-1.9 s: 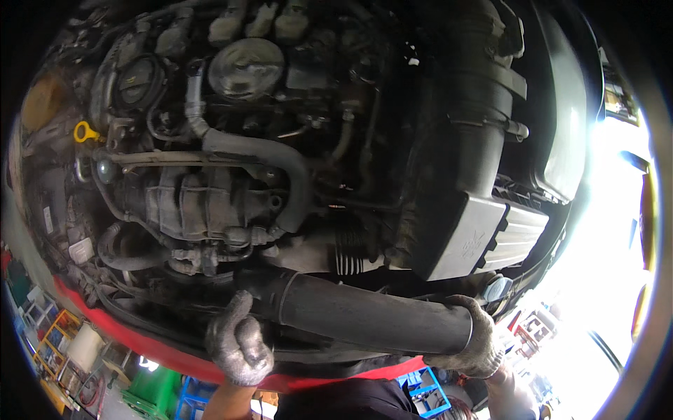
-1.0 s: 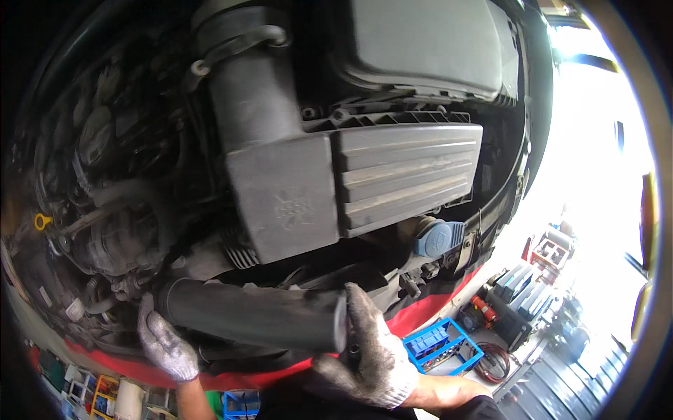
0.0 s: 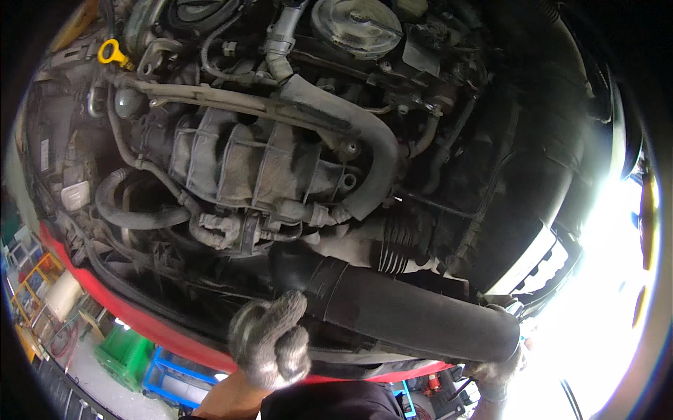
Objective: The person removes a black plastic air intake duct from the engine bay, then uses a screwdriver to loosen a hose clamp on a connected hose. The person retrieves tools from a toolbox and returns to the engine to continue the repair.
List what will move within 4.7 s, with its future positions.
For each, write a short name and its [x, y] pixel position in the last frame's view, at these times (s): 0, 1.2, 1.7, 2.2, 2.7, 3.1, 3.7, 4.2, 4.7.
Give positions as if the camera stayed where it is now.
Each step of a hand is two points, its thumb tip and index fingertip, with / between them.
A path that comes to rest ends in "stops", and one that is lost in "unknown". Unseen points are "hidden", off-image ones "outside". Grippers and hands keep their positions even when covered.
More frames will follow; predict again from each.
black plastic air intake duct: [405, 313] [421, 290] [408, 278] [431, 307] hidden hidden hidden hidden hidden
short black-handled screwdriver: hidden [451, 379] [441, 381] [374, 419] outside [306, 416] [340, 408] [358, 403] [364, 369]
left hand: [291, 338]/[288, 322] [286, 270]/[277, 228] [279, 259]/[258, 215] [363, 351]/[377, 329] [391, 408]/[399, 399] [365, 404]/[366, 400] [368, 413]/[367, 408] [397, 409]/[395, 404] [400, 381]/[397, 378]
right hand: [456, 351]/[490, 310] [469, 341]/[476, 299] [462, 341]/[472, 301] [460, 373]/[444, 374] outside/[368, 419] [324, 413]/[321, 416] outside/[343, 418] [362, 402]/[364, 401] [358, 377]/[363, 375]

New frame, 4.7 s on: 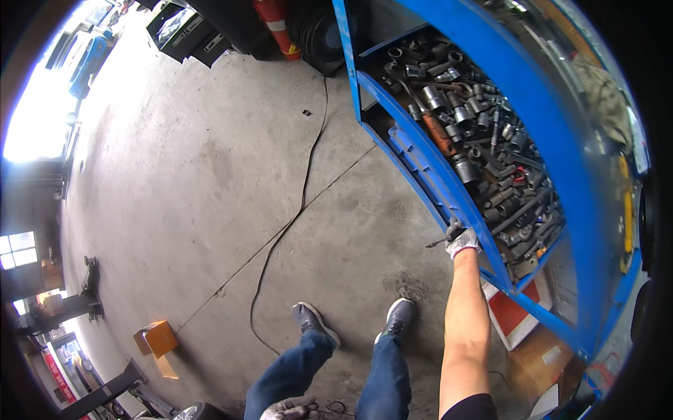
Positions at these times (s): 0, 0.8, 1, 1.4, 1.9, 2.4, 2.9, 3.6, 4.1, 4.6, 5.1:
short black-handled screwdriver: [443, 239] [345, 345] [351, 363] [371, 406] [370, 396] [369, 391] hidden hidden hidden hidden hidden
blue six-compartment tray: [426, 178] [364, 251] [362, 249] [364, 247] [358, 227] stops
small yellow plastic bin: hidden [344, 207] [342, 209] [342, 209] [343, 207] [368, 206] [399, 143] [401, 139] [406, 154] stops
left hand: [304, 408]/[312, 399] [330, 314]/[336, 307] [332, 313]/[337, 307] [375, 293]/[368, 281] [346, 230]/[337, 224] [361, 234]/[356, 232] [428, 155]/[421, 155] [426, 152]/[425, 147] [362, 248]/[361, 231] [358, 238]/[349, 233] [354, 234]/[352, 231]
right hand: [473, 216]/[461, 219] [374, 306]/[360, 318] [355, 322]/[348, 328] [386, 358]/[368, 358] [377, 360]/[363, 360] [368, 359]/[356, 357] [389, 334]/[373, 330] [405, 311]/[385, 315] [378, 349]/[365, 347] [361, 351]/[350, 344] [349, 367]/[338, 363]

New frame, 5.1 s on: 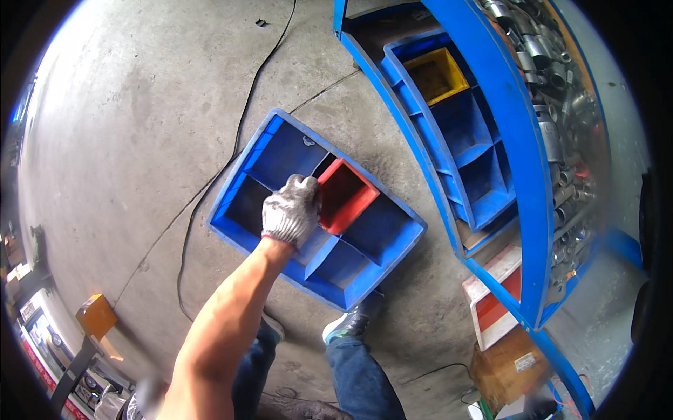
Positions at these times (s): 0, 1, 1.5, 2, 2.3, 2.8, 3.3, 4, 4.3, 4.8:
small red plastic bin: [344, 196] [465, 122] [465, 122] [465, 122] [465, 122] [465, 122] hidden hidden hidden hidden
thin metal rod: hidden hidden hidden hidden [366, 36] [340, 97] outside outside outside outside
left hand: [314, 196]/[311, 190] [431, 69]/[423, 59] [386, 38]/[374, 30] [382, 24]/[373, 18] [368, 47]/[381, 42] [326, 111]/[361, 102] unknown
right hand: outside/[285, 414] outside/[441, 396] outside/[449, 398] outside/[442, 410] outside/[441, 411] outside/[405, 388] unknown

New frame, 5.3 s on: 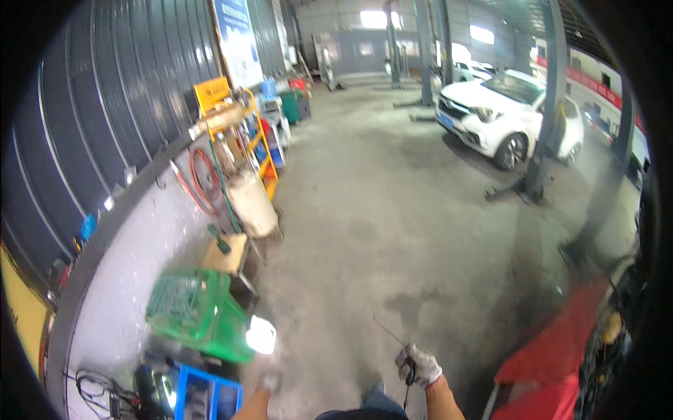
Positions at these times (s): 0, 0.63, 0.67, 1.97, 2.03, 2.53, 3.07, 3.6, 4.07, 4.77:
short black-handled screwdriver: [409, 382] hidden hidden [359, 150] [358, 144] [356, 111] [345, 101] [338, 94] [335, 88] [333, 81]
thin metal rod: [390, 332] hidden hidden [359, 150] hidden hidden hidden [334, 92] [331, 88] [327, 83]
left hand: [282, 366]/[282, 364] [287, 249]/[288, 253] [288, 236]/[289, 239] [303, 126]/[303, 128] [304, 120]/[304, 122] [319, 120]/[319, 122] [310, 107]/[311, 110] [306, 115]/[305, 117] [304, 102]/[304, 103] [299, 96]/[300, 97]
right hand: [413, 344]/[403, 358] [414, 290]/[412, 295] [410, 284]/[409, 290] [359, 149]/[359, 152] [359, 147]/[358, 150] [360, 109]/[359, 111] [335, 121]/[337, 123] [335, 93]/[336, 94] [334, 96]/[334, 96] [328, 83]/[329, 84]

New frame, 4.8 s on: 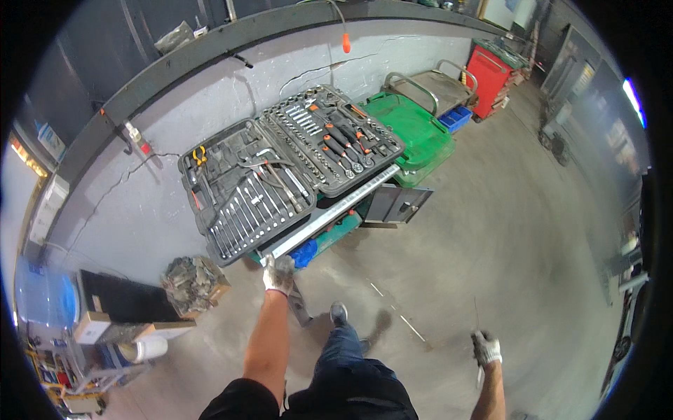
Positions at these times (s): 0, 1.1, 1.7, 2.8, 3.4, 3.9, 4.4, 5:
short black-handled screwdriver: [481, 369] [351, 260] [267, 381] hidden hidden hidden hidden hidden
tool cabinet drawer with silver handle: [331, 213] [315, 220] [315, 220] hidden hidden hidden hidden hidden
left hand: [262, 254]/[272, 250] [346, 284]/[345, 275] [293, 377]/[292, 371] outside unknown
right hand: [470, 332]/[467, 336] [323, 242]/[319, 248] [230, 383]/[234, 389] unknown

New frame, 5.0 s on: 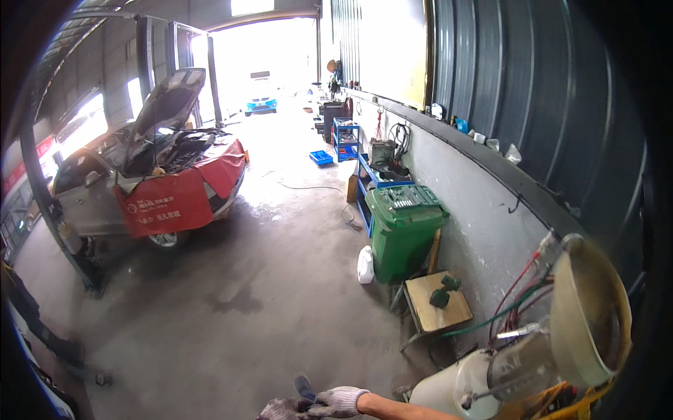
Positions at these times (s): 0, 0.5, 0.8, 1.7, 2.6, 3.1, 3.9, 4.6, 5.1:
short black-handled screwdriver: [305, 404] [312, 266] [310, 216] hidden hidden hidden hidden hidden hidden
long red-handled screwdriver: hidden hidden [366, 162] [366, 162] [367, 163] [319, 146] [244, 125] [231, 130] [228, 129]
left hand: [316, 415]/[306, 409] [304, 260]/[305, 266] [305, 210]/[304, 216] [270, 186]/[269, 190] [297, 181]/[296, 187] [285, 158]/[283, 165] [242, 133]/[240, 135] [209, 144]/[207, 148] [209, 144]/[205, 148]
right hand: [311, 410]/[320, 403] [321, 266]/[325, 278] [316, 215]/[317, 225] [373, 173]/[376, 176] [369, 168]/[372, 169] [320, 123]/[320, 122] [255, 124]/[253, 127] [241, 122]/[243, 126] [236, 121]/[240, 124]

